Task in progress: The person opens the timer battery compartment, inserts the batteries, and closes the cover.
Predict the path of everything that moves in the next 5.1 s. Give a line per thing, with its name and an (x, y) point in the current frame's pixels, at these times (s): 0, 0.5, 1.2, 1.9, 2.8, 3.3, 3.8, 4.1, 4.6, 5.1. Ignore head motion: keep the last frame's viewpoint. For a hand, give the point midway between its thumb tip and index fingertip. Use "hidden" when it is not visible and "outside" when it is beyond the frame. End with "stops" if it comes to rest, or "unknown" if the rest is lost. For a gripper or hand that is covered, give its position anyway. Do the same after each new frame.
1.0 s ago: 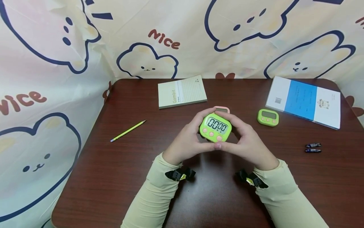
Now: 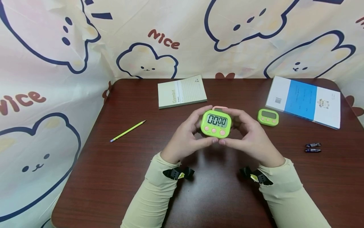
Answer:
green digital timer with pink buttons: (216, 124) (213, 123) (207, 124) (194, 116) (191, 115) stops
pink digital timer: (220, 108) (220, 108) (220, 108) (220, 108) (220, 108) (220, 108) (229, 117) stops
left hand: (212, 123) (206, 123) (197, 124) (187, 116) (184, 115) (181, 113) (203, 112) (212, 114) stops
right hand: (217, 125) (216, 123) (207, 125) (194, 116) (191, 115) (196, 113) (213, 110) (222, 110) (222, 115) (221, 115)

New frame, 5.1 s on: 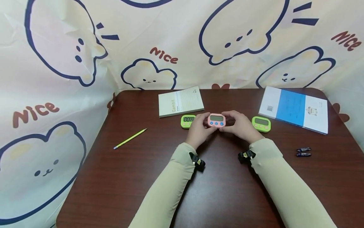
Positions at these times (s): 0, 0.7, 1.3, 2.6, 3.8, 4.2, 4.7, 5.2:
pink digital timer: (216, 120) (213, 124) (216, 128) (218, 131) (213, 134) (209, 136) (208, 134) (210, 130)
left hand: (209, 120) (205, 128) (208, 133) (210, 133) (214, 136) (216, 138) (213, 136) (208, 133)
right hand: (217, 122) (218, 127) (223, 132) (218, 135) (214, 138) (210, 139) (208, 138) (213, 134)

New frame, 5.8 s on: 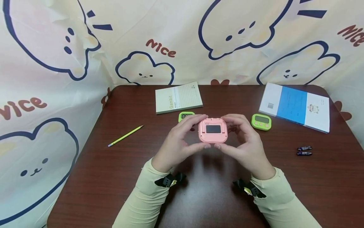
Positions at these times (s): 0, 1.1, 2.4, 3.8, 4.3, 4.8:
pink digital timer: (213, 130) (214, 126) (216, 134) (223, 139) (219, 135) (216, 134)
pink battery cover: (213, 139) (211, 136) (217, 125) (224, 127) (237, 118) (252, 131)
left hand: (205, 132) (199, 130) (211, 132) (217, 139) (213, 137) (209, 136)
right hand: (216, 132) (224, 123) (213, 127) (222, 126) (235, 117) (255, 129)

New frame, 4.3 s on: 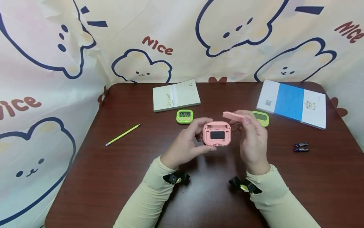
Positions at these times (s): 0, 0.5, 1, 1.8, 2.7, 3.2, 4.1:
pink digital timer: (217, 134) (214, 132) (213, 133) (211, 131) stops
pink battery cover: (234, 117) (249, 130) (244, 144) (235, 150) stops
black AAA battery: (301, 150) (301, 150) (301, 150) (301, 150) (297, 152) (290, 148) (234, 130)
left hand: (211, 135) (207, 135) (206, 135) (204, 133) (200, 129) stops
right hand: (233, 115) (252, 127) (246, 142) (245, 144) (296, 152) (286, 147) (241, 128)

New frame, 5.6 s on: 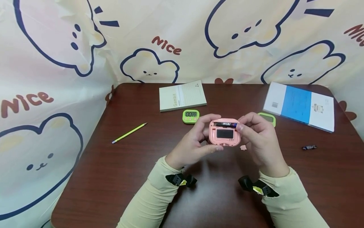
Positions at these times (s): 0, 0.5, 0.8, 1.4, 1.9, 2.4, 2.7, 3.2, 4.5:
pink battery cover: (243, 148) (243, 148) (243, 148) (243, 148) (243, 148) (245, 148) (243, 144) (238, 122) (234, 122)
right hand: (232, 125) (234, 125) (234, 126) (237, 126) (243, 137) (245, 148) (245, 144) (241, 123) (226, 125)

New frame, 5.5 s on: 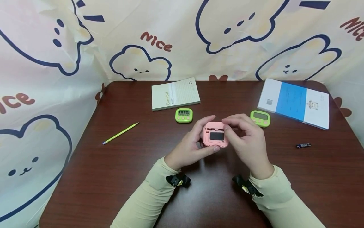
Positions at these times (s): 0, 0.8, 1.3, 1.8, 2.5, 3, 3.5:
right hand: (220, 124) (219, 126) (221, 127) (221, 125) (213, 135) stops

